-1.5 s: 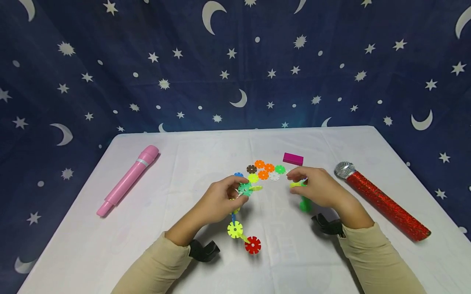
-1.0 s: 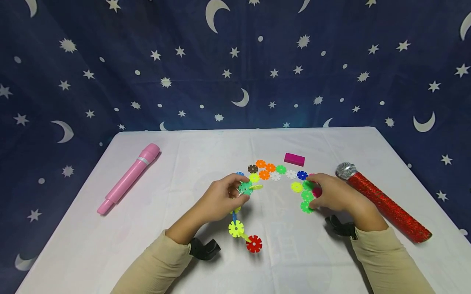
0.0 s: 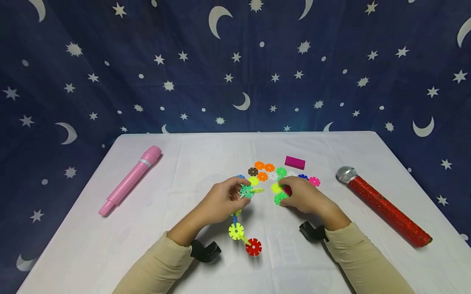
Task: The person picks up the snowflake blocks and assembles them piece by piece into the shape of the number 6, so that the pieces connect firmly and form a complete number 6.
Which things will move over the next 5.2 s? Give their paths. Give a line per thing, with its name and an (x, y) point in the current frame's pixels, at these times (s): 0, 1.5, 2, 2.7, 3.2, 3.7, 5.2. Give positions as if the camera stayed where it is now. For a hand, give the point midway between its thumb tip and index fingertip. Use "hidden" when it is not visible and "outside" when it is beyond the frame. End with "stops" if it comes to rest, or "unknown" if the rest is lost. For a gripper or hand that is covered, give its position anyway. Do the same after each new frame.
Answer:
light green snowflake block: (280, 197) (270, 186) (270, 187) (257, 187) (253, 184) (252, 189) (253, 190)
light green snowflake block: (279, 201) hidden hidden hidden (283, 197) (283, 197) (267, 192)
left hand: (251, 195) (251, 192) (252, 191) (249, 196) (253, 185) (252, 189) (255, 192)
right hand: (282, 195) (272, 187) (270, 190) (271, 190) (283, 196) (284, 196) (270, 195)

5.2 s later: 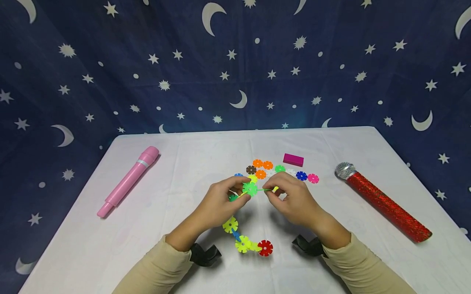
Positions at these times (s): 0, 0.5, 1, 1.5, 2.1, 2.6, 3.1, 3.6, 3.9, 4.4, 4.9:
light green snowflake block: (264, 190) (261, 188) (260, 192) (260, 191) (257, 187) (258, 189) (256, 185) stops
right hand: (267, 193) (268, 192) (264, 195) (268, 188) (277, 193) (279, 194) (275, 185) (272, 184) (272, 183) (273, 184) (269, 186)

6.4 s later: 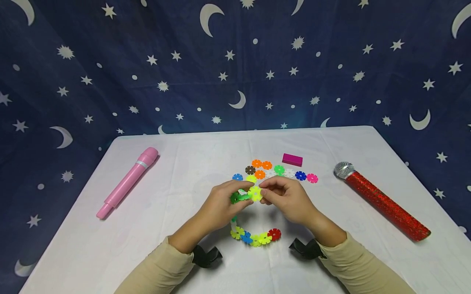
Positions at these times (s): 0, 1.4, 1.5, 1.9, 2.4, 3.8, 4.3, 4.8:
neon yellow snowflake block: (255, 194) (247, 188) stops
pink snowflake block: hidden (275, 187) (270, 187) (260, 191) stops
light green snowflake block: (279, 177) (279, 177) (279, 177) (279, 177) (279, 177) (279, 177) (280, 181) (284, 190)
right hand: (263, 192) (279, 189) (275, 191) (267, 195) (265, 195) (285, 181) (282, 186) (284, 188)

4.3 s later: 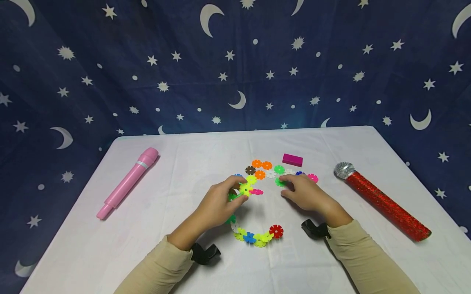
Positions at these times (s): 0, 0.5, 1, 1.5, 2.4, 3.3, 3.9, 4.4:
neon yellow snowflake block: (246, 189) (246, 190) (245, 188) (245, 187) (243, 186) (235, 190) stops
pink snowflake block: (257, 192) (257, 193) (256, 191) (256, 189) (254, 188) (245, 190) stops
light green snowflake block: (280, 181) (285, 190) (270, 191) (268, 190) (264, 190) (257, 190) stops
right hand: (283, 187) (285, 189) (273, 192) (271, 191) (266, 190) (267, 188) (292, 177) (289, 182)

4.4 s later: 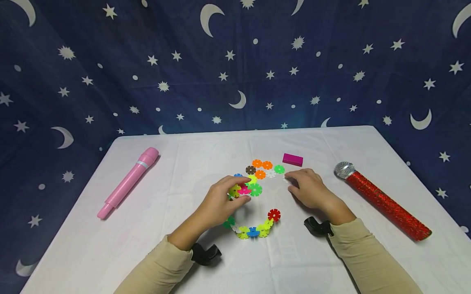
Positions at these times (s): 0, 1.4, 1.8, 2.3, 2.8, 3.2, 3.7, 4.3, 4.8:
chain of multicolored snowflake blocks: (235, 228) (232, 231) (232, 232) (231, 235) (233, 235) (231, 236) (234, 236) (236, 235) (239, 234)
pink snowflake block: (244, 190) (240, 190) (239, 191) (239, 193) (236, 188) (238, 195) (234, 191) stops
light green snowflake block: (255, 189) (250, 185) (249, 185) (248, 188) (247, 186) (248, 189) (245, 186) stops
white snowflake block: (289, 178) (261, 190) (260, 189) (259, 191) (258, 190) (257, 193) (256, 190) stops
dark blue snowflake block: (301, 175) (301, 175) (301, 175) (301, 175) (301, 175) (301, 175) (299, 176) (297, 178) (289, 178)
right hand: (289, 182) (266, 194) (265, 194) (263, 196) (262, 193) (261, 197) (280, 180) (301, 178) (292, 179)

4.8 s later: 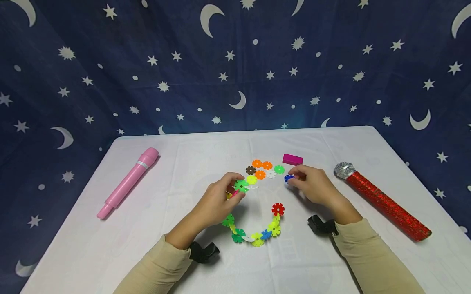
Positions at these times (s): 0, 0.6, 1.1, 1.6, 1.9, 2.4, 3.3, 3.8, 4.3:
chain of multicolored snowflake blocks: (239, 234) (241, 234) (241, 235) (239, 236) (238, 236) (244, 222) (248, 226) (251, 232) (253, 236)
pink snowflake block: (234, 194) hidden hidden hidden hidden (226, 187) hidden hidden hidden
light green snowflake block: (241, 186) (241, 186) (243, 187) (244, 187) (244, 187) (233, 176) (229, 189) (234, 194) (236, 196)
white snowflake block: (253, 187) (253, 187) (254, 188) (254, 188) (254, 188) (243, 174) (237, 187) (242, 192) (244, 196)
dark blue snowflake block: (289, 178) (266, 187) (264, 186) (264, 187) (264, 187) (252, 170) (247, 183) (250, 189) (253, 192)
left hand: (246, 188) (246, 188) (248, 189) (248, 189) (248, 189) (238, 178) (245, 182) (252, 190) (255, 193)
right hand: (292, 179) (269, 188) (268, 188) (268, 187) (268, 186) (272, 182) (272, 184) (272, 186) (270, 188)

